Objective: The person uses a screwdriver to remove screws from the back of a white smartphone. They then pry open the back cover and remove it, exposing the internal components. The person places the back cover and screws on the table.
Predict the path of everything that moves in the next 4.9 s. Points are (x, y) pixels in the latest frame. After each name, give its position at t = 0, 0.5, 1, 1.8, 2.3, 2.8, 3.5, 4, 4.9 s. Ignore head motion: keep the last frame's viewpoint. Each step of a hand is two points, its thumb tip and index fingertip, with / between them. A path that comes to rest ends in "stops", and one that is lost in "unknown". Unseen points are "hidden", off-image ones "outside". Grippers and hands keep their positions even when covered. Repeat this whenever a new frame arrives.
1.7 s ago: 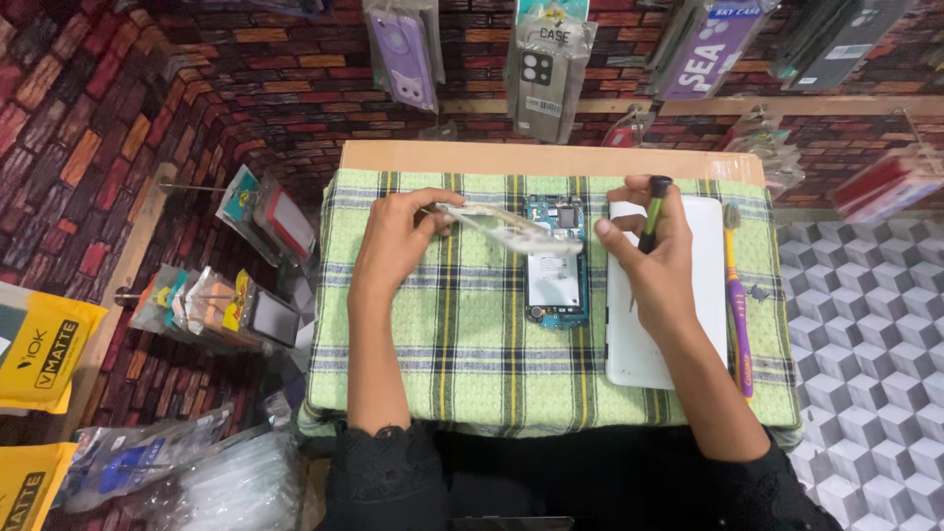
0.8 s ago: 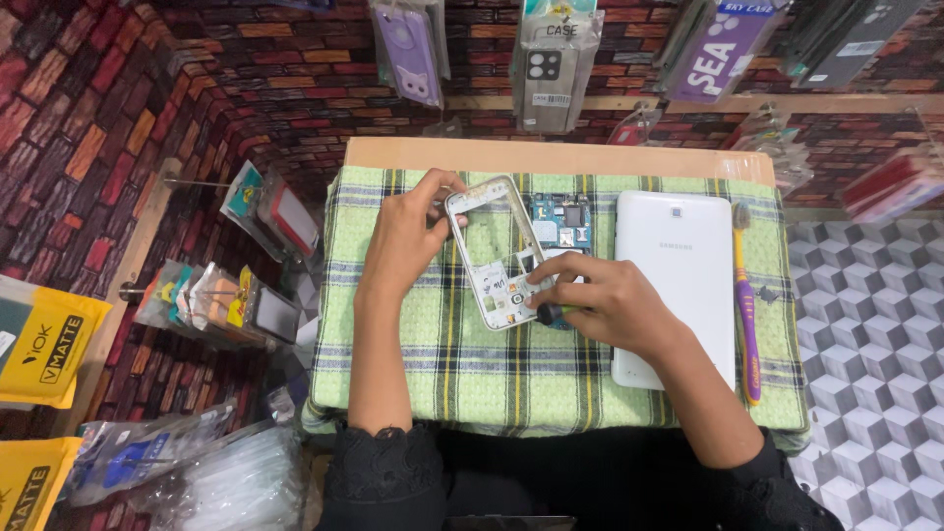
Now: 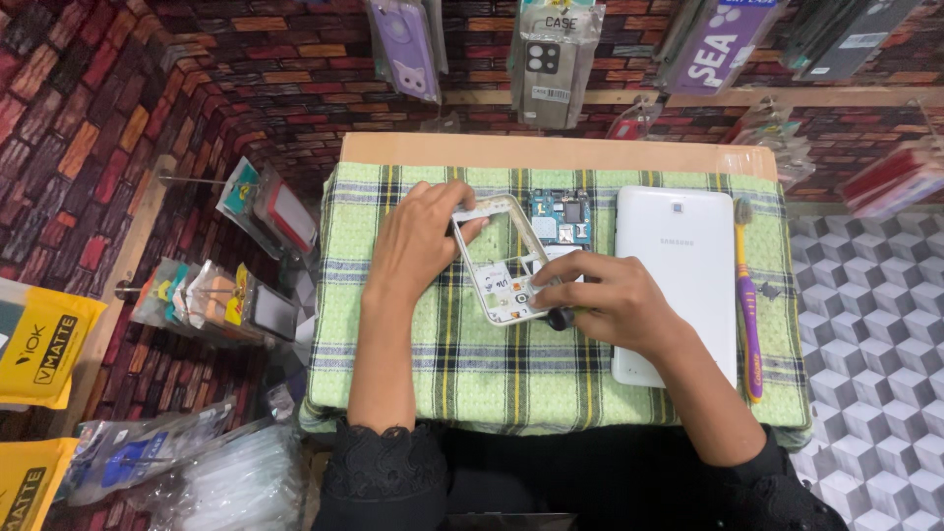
white phone back frame: (503, 260) (511, 256) (540, 230) (417, 142) (399, 174) (406, 178) (398, 195) stops
green and black screwdriver: (561, 314) (566, 316) (626, 277) (631, 239) (596, 246) (596, 238) (587, 307) (608, 303) (583, 345)
blue main circuit board: (561, 217) (561, 217) (561, 217) (561, 217) (561, 217) (561, 217) (565, 222) (402, 184) (399, 215)
blue L-shaped circuit board: (579, 312) (579, 312) (579, 312) (579, 312) (579, 312) (579, 312) (574, 315) (563, 299) (552, 286)
left hand: (484, 224)/(465, 204) (490, 217)/(471, 201) (487, 219)/(475, 208) (402, 172)/(410, 182) (377, 208)/(356, 173) (441, 197)/(431, 167) (557, 244)/(554, 209) (377, 170)/(371, 162) (556, 276)/(575, 240)
right hand: (576, 298)/(544, 301) (580, 292)/(548, 297) (590, 244)/(601, 230) (609, 226)/(609, 216) (570, 256)/(578, 221) (601, 244)/(588, 220) (566, 338)/(567, 302) (559, 313)/(564, 291) (532, 322)/(538, 317)

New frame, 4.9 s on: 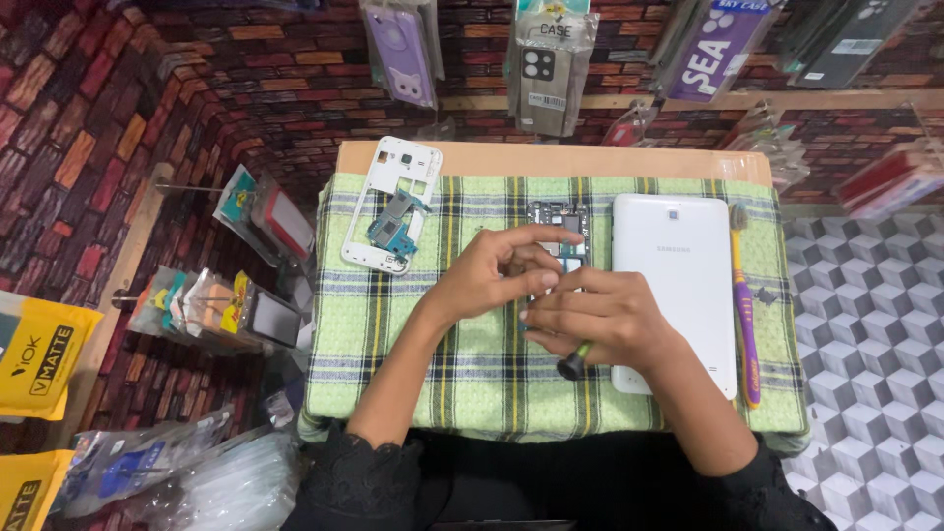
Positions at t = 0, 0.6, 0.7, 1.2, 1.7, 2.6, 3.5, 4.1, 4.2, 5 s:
green and black screwdriver: (581, 351) (664, 312) (672, 297) (681, 267) (677, 260) (681, 243) (674, 265) (437, 202) (441, 209) (456, 220)
blue L-shaped circuit board: (549, 294) (398, 195) (401, 196) (410, 201) (404, 234) stops
left hand: (554, 282)/(572, 246) (379, 181)/(375, 169) (386, 184)/(377, 181) (416, 188)/(394, 166) (454, 195)/(423, 170) outside (642, 345)/(606, 279) (429, 240)/(418, 246) (430, 236)/(414, 231) (543, 292)/(528, 224)
right hand: (530, 328)/(536, 323) (672, 304)/(633, 249) (692, 296)/(617, 254) (718, 236)/(651, 233) (731, 211)/(675, 203) (738, 199)/(687, 196) (738, 224)/(686, 192) (697, 209)/(627, 178) (700, 207)/(632, 180) (716, 188)/(680, 183)

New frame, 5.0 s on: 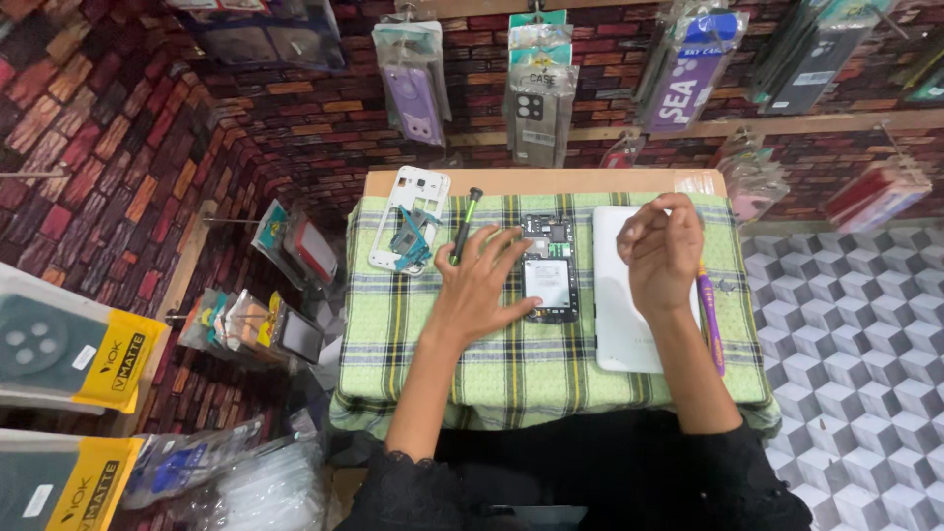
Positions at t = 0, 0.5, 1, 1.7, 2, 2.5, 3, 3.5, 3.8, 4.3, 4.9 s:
yellow and purple toothbrush: (706, 291) (706, 296) (732, 286) (603, 277) (604, 264) (611, 256) (621, 267) (616, 314) (629, 311) (622, 335) (608, 350)
white Samsung tablet: (647, 289) (647, 289) (647, 289) (647, 289) (647, 289) (647, 289) (647, 289) (645, 297) (656, 288) (673, 271) (673, 271)
left hand: (544, 304)/(529, 243) (549, 332)/(527, 245) (553, 342)/(532, 245) (549, 341)/(516, 236) (546, 341)/(505, 233) (546, 341)/(509, 234) (548, 339)/(508, 232) (545, 339)/(508, 233) (548, 337)/(512, 232) (547, 337)/(517, 232) (544, 347)/(530, 243)
right hand: (687, 205)/(657, 202) (697, 300)/(708, 283) (735, 319)/(742, 282) (622, 295)/(593, 266) (620, 297)/(589, 256) (623, 289)/(594, 252) (635, 302)/(612, 260) (592, 365)/(620, 294) (601, 363)/(629, 295) (631, 355)/(612, 315) (623, 369)/(598, 331)

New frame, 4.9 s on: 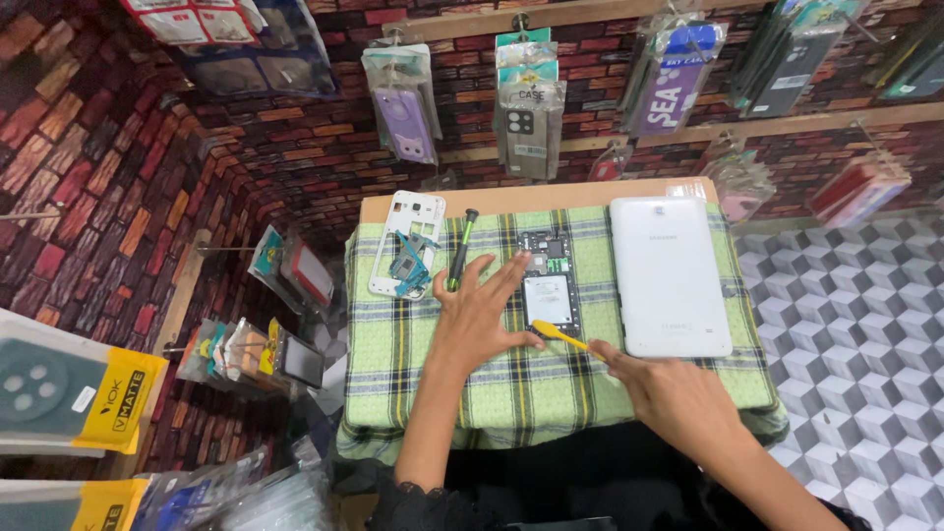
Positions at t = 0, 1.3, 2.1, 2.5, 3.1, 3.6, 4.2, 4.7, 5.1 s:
blue main circuit board: (404, 264) (404, 264) (404, 264) (422, 262) (462, 275) (470, 284) (542, 244) (546, 252) (543, 254)
blue L-shaped circuit board: (417, 270) (417, 270) (417, 270) (428, 269) (463, 285) (462, 292) (471, 296) stops
yellow and purple toothbrush: (612, 358) (637, 285) (742, 254) (724, 268) stops
left hand: (548, 358)/(527, 255) (551, 350)/(527, 253) (451, 268)/(430, 248) (440, 272)/(413, 256) (479, 271)/(466, 254) (492, 281)/(480, 266) (477, 271)/(470, 254) stops
right hand: (628, 376)/(600, 339) (651, 302)/(628, 273) (731, 277)/(752, 237) (726, 277)/(734, 261) (593, 302)/(579, 271) (496, 279)/(483, 258) (560, 252)/(561, 221) (562, 262)/(562, 242) (554, 265)/(563, 256)

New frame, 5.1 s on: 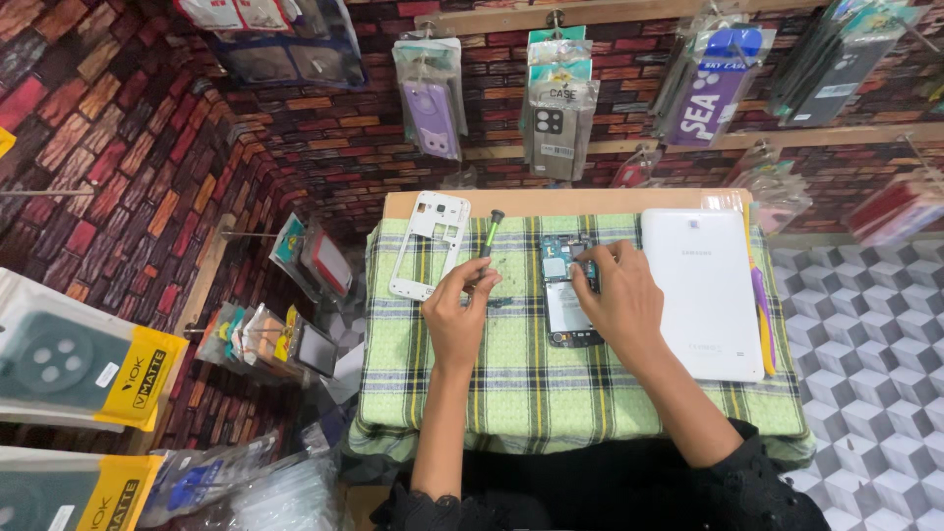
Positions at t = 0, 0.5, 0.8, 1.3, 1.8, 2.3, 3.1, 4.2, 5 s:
blue L-shaped circuit board: (496, 299) (494, 300) (503, 297) (527, 292) (511, 306) (551, 328) (588, 329) stops
left hand: (494, 274)/(485, 258) (489, 274)/(481, 260) (480, 275)/(475, 266) (515, 283)/(506, 265) (522, 284)/(526, 273) (534, 292)/(544, 278) (538, 298)/(542, 275) (536, 297)/(542, 276) (497, 278)/(477, 268)
right hand: (575, 269)/(585, 260) (574, 269)/(587, 265) (552, 280)/(554, 270) (552, 295)/(545, 269) (526, 324)/(522, 317) (574, 328)/(566, 319) (603, 340)/(606, 328) (595, 346)/(592, 334) (609, 343)/(604, 330)

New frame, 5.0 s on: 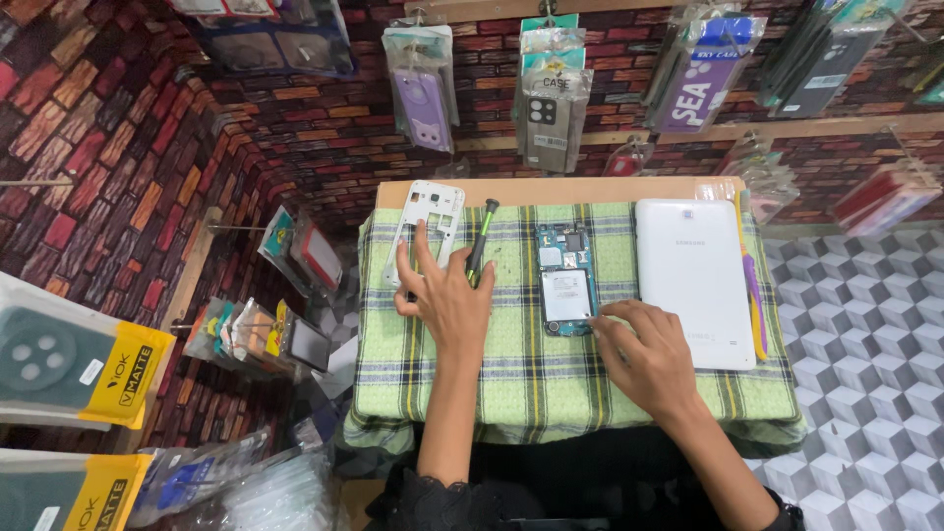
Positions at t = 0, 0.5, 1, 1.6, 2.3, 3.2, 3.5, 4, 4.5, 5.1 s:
white phone back frame: (423, 236) (423, 236) (425, 233) (545, 260) (554, 272) (564, 318) (562, 322) (567, 371) (606, 400) (644, 409)
green and black screwdriver: (478, 248) (577, 317) (614, 291) (640, 275) (628, 272) (641, 306) (648, 319) hidden hidden hidden
opened smartphone body: (565, 279) (565, 279) (565, 279) (565, 279) (559, 277) (568, 323) (565, 327) (570, 377) (610, 409) (650, 411)
left hand: (491, 270)/(470, 260) (551, 322)/(554, 306) (457, 284)/(438, 244) (541, 324)/(531, 301) (569, 333)/(553, 312) (570, 404)/(550, 346) (575, 412)/(548, 350) (548, 409)/(554, 395) (575, 432)/(579, 420) (563, 374)/(580, 370)
right hand: (602, 333)/(598, 321) (614, 333)/(643, 295) (653, 315)/(652, 311) (676, 304)/(677, 303) (665, 302)/(662, 298) (701, 292)/(734, 274) (712, 306)/(733, 289) (641, 379)/(645, 349) (626, 435)/(611, 430) (668, 400)/(696, 390)

